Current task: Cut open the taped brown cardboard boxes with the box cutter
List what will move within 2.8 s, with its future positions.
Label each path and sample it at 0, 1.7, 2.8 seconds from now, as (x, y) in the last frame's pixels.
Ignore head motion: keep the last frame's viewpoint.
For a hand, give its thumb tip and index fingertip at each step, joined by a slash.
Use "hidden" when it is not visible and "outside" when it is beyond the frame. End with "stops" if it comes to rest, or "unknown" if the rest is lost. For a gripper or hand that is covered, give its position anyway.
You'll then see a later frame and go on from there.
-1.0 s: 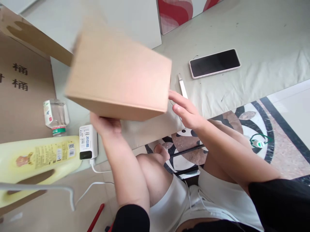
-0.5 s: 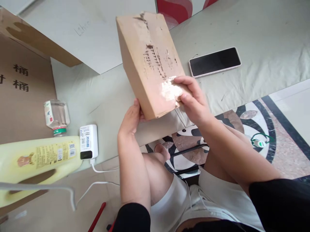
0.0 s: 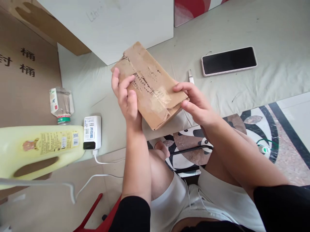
brown cardboard box: (149, 87) (148, 86) (142, 91)
white box cutter: (191, 77) (201, 112) hidden
left hand: (134, 85)/(135, 82) (130, 94)/(134, 84) (112, 99)/(129, 102)
right hand: (183, 105)/(173, 92) (178, 108)/(179, 107) unknown

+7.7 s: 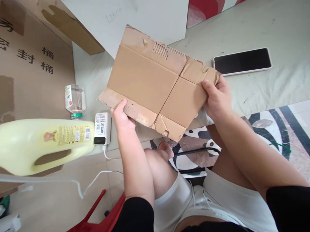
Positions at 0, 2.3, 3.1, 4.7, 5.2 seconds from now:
brown cardboard box: (157, 84) outside outside outside hidden
brown cardboard box: (74, 27) (74, 27) (74, 27) (151, 84) (167, 110)
left hand: (125, 100)/(121, 96) (121, 75)/(141, 85) (100, 100)/(97, 98) (105, 91)/(118, 97) unknown
right hand: (202, 81)/(205, 76) outside (118, 70)/(109, 67) (191, 89)/(194, 66) (225, 106)/(194, 93)

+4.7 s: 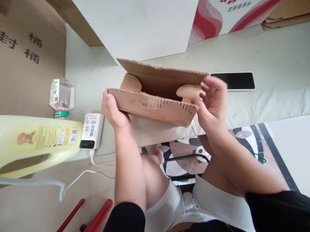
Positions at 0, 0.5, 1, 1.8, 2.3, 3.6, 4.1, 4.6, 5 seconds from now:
brown cardboard box: (157, 93) (142, 99) (154, 103) (156, 110) (156, 115) (155, 110) (156, 111) (143, 105) (96, 78)
right hand: (194, 102)/(199, 81) (226, 122)/(198, 106) (240, 143)/(213, 121) (238, 129)/(209, 125) (233, 132)/(210, 123) (235, 132)/(216, 113) (237, 129)/(214, 115) (231, 108)/(211, 109) (209, 148)/(191, 134)

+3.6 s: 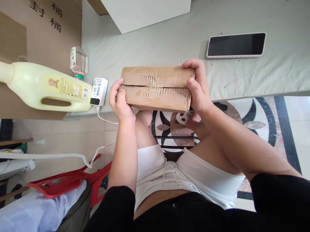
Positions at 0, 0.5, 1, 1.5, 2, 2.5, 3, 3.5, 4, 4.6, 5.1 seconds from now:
brown cardboard box: (157, 88) (158, 88) (149, 80) (114, 43) (154, 72) (149, 80) (151, 80) (157, 78) (159, 76) stops
white box cutter: hidden hidden (192, 83) (192, 83) (192, 83) (192, 83) (183, 79) (211, 51) (206, 55) (205, 95) (210, 94)
left hand: (121, 90)/(121, 81) (121, 92)/(124, 83) (110, 92)/(111, 83) (117, 88)/(127, 82) (153, 104)/(154, 106) (136, 93)/(147, 88) (137, 90)/(144, 91) (145, 92)/(152, 86) (148, 94)/(155, 86) (147, 98)/(156, 86) (147, 99)/(156, 87)
right hand: (190, 82)/(183, 68) (190, 78)/(182, 72) (200, 64)/(187, 70) (168, 98)/(158, 87) (170, 99)/(165, 84) (180, 88)/(167, 80) (185, 85)/(187, 73) (212, 71)/(209, 59) (200, 120)/(195, 78) (201, 96)/(196, 100) (205, 95)/(201, 98)

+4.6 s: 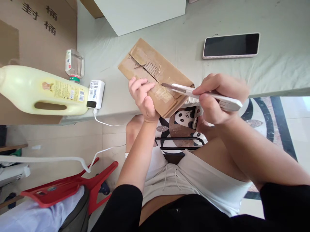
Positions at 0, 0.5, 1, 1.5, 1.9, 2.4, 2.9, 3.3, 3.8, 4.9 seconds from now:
brown cardboard box: (156, 77) (156, 77) (156, 78) (155, 77) (156, 77) (157, 77) (157, 77) (157, 78) (157, 77) (135, 74)
white box cutter: (203, 95) (209, 93) (213, 89) (215, 89) (220, 88) (229, 86) (240, 66) (220, 81) (224, 83) (201, 70)
left hand: (145, 100)/(153, 87) (145, 101)/(154, 88) (144, 101)/(153, 89) (145, 102)/(155, 89) (145, 103)/(155, 90) (145, 100)/(154, 88) (144, 100)/(152, 88) (145, 101)/(153, 88) (145, 100)/(153, 88) (107, 95)/(106, 87)
right hand: (199, 96)/(194, 100) (203, 95)/(199, 98) (211, 88)/(206, 92) (215, 90)/(207, 93) (219, 89)/(209, 94) (227, 87)/(224, 90) (251, 64)/(247, 67) (223, 78)/(217, 82) (221, 80)/(216, 85) (193, 71)/(191, 67)

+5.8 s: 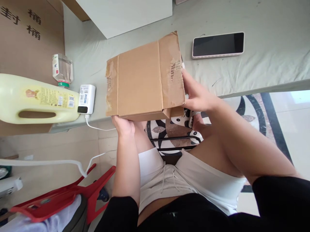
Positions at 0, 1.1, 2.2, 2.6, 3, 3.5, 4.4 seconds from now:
brown cardboard box: (145, 79) (145, 103) (146, 90) (138, 76) (150, 41) (139, 39) (150, 33)
left hand: (114, 103)/(118, 98) (115, 105)/(123, 106) (118, 104)/(117, 101) (94, 93)/(103, 89) (107, 64)/(112, 61) (96, 56)/(110, 51) (122, 68)/(120, 62)
right hand: (169, 108)/(164, 86) (184, 78)/(184, 91) (177, 84)/(180, 74) (193, 59)/(195, 63) (192, 57)/(193, 64) (183, 58)/(188, 67) (195, 55)/(196, 65)

